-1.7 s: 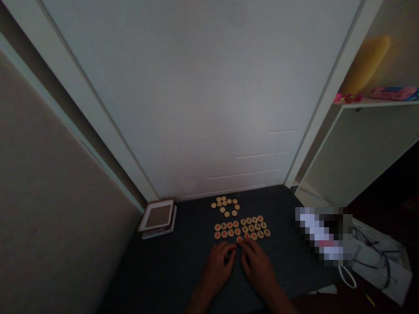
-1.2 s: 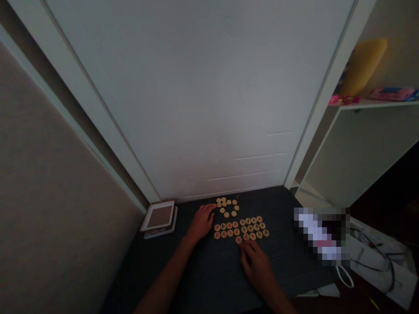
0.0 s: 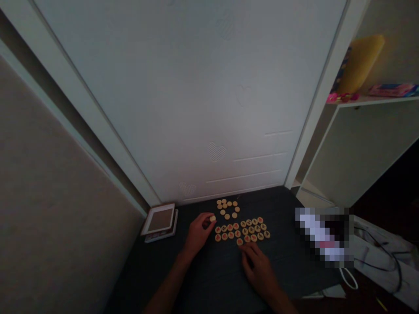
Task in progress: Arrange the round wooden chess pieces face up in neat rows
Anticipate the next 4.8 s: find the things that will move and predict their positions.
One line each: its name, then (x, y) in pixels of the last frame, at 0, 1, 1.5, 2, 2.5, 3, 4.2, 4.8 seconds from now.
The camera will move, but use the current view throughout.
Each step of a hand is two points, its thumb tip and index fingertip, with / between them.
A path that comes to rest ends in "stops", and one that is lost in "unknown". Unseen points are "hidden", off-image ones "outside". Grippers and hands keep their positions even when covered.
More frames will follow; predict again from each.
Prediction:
round wooden chess piece: (213, 219) (236, 253) (235, 251) (234, 251) (235, 252) (232, 253) (233, 245) (233, 243)
left hand: (215, 222)/(215, 216) (237, 253)/(239, 250) (236, 254)/(237, 246) (236, 255)/(236, 247) (235, 261)/(237, 249) (232, 258)/(234, 253) (231, 251)/(237, 248) (229, 248)/(235, 245)
right hand: (245, 255)/(237, 248) (239, 261)/(234, 253) (241, 259)/(234, 246) (241, 260)/(234, 250) (239, 262)/(233, 257) (244, 259)/(234, 254) (248, 258)/(236, 245) (247, 256)/(237, 244)

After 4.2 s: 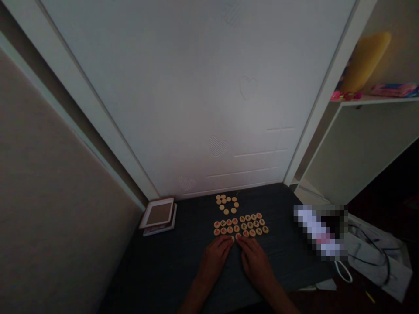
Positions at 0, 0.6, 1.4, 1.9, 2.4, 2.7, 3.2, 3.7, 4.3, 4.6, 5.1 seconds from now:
round wooden chess piece: (221, 208) (221, 208) (218, 206) (204, 220) (236, 249) (233, 248) (234, 249) (233, 245) (226, 248) (223, 247) (223, 245)
left hand: (230, 245)/(236, 243) (228, 242)/(234, 239) (218, 211)/(221, 211) (207, 224)/(210, 219) (237, 251)/(238, 247) (236, 250)/(236, 246) (233, 247)/(236, 243) (235, 249)/(236, 242) (227, 247)/(228, 247) (223, 246)/(225, 248) (223, 251)/(227, 246)
right hand: (246, 252)/(235, 240) (246, 251)/(236, 239) (247, 248)/(238, 241) (244, 251)/(236, 244) (239, 257)/(234, 246) (238, 258)/(232, 245) (237, 256)/(231, 244) (239, 254)/(233, 243) (238, 257)/(236, 246) (239, 256)/(236, 247) (242, 253)/(236, 246)

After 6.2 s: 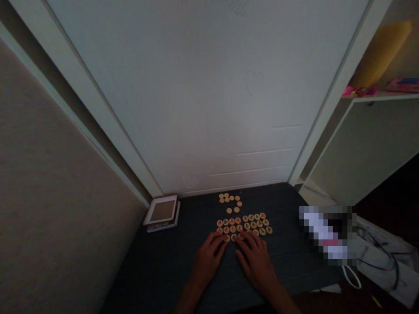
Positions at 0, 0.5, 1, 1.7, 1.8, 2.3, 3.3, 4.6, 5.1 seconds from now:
round wooden chess piece: (221, 201) (222, 200) (209, 212) (239, 252) (238, 251) (237, 254) (235, 246) (218, 248) (219, 244)
left hand: (224, 244)/(229, 238) (217, 205)/(223, 199) (210, 216)/(212, 212) (238, 253)/(240, 249) (238, 254)/(240, 249) (239, 256)/(238, 253) (238, 251)/(238, 244) (220, 246)/(219, 249) (218, 251)/(222, 247)
right hand: (240, 251)/(236, 239) (247, 247)/(242, 241) (246, 250)/(240, 249) (244, 257)/(235, 248) (243, 258)/(234, 249) (239, 259)/(235, 255) (242, 257)/(235, 243) (242, 255)/(235, 250) (242, 255)/(235, 251)

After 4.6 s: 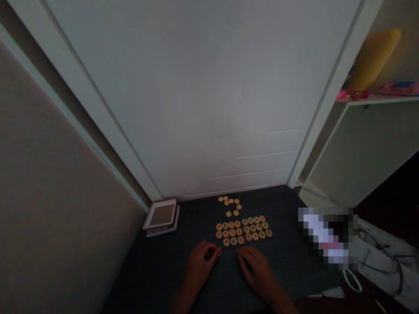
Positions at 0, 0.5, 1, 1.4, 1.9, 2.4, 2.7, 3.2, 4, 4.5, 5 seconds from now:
round wooden chess piece: (218, 252) (218, 248) (219, 244) stops
round wooden chess piece: (221, 199) (221, 199) (221, 199) (221, 199) (221, 199) (221, 199) (221, 200) (216, 203) (232, 253) (238, 257) (235, 255)
left hand: (220, 250)/(218, 253) (218, 255)/(222, 251) (218, 250)/(223, 246) (218, 249)/(222, 246) (217, 250)/(222, 245) (213, 230)/(216, 223) (220, 203)/(223, 198) (218, 206)/(218, 205) (234, 257)/(236, 253) (239, 259)/(240, 257) (238, 257)/(238, 256)

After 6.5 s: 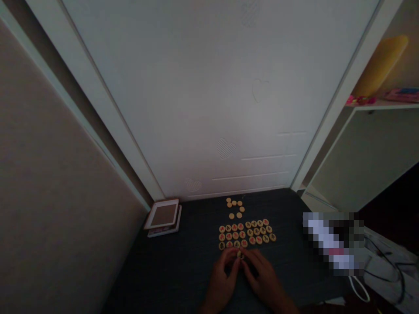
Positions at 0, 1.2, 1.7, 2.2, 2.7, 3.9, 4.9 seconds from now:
round wooden chess piece: (240, 255) (241, 256) (243, 257) (241, 256) (242, 257) (242, 257) (258, 233)
right hand: (245, 265)/(240, 251) (245, 266)/(241, 254) (245, 264)/(242, 258) (245, 267)/(240, 255) (243, 266)/(240, 254) (245, 266)/(240, 256) (259, 235)/(257, 231)

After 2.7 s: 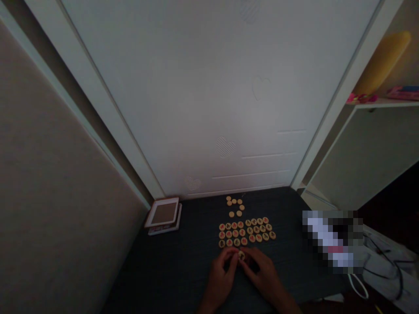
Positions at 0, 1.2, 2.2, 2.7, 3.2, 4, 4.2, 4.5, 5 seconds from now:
round wooden chess piece: (242, 255) (241, 255) (258, 231) (264, 208) (261, 211) stops
left hand: (239, 255)/(242, 254) (242, 256)/(242, 256) (241, 257)/(242, 258) (242, 258)/(243, 259) (242, 258)/(243, 259) (242, 259)/(244, 261) (242, 260)/(244, 261) (236, 240)/(239, 239) (242, 216)/(243, 212)
right hand: (243, 263)/(239, 252) (245, 264)/(240, 253) (258, 233)/(256, 229) (265, 205)/(264, 206) (261, 209)/(262, 211) (263, 207)/(263, 209) (269, 213)/(268, 213) (264, 245)/(261, 245) (263, 249)/(259, 249)

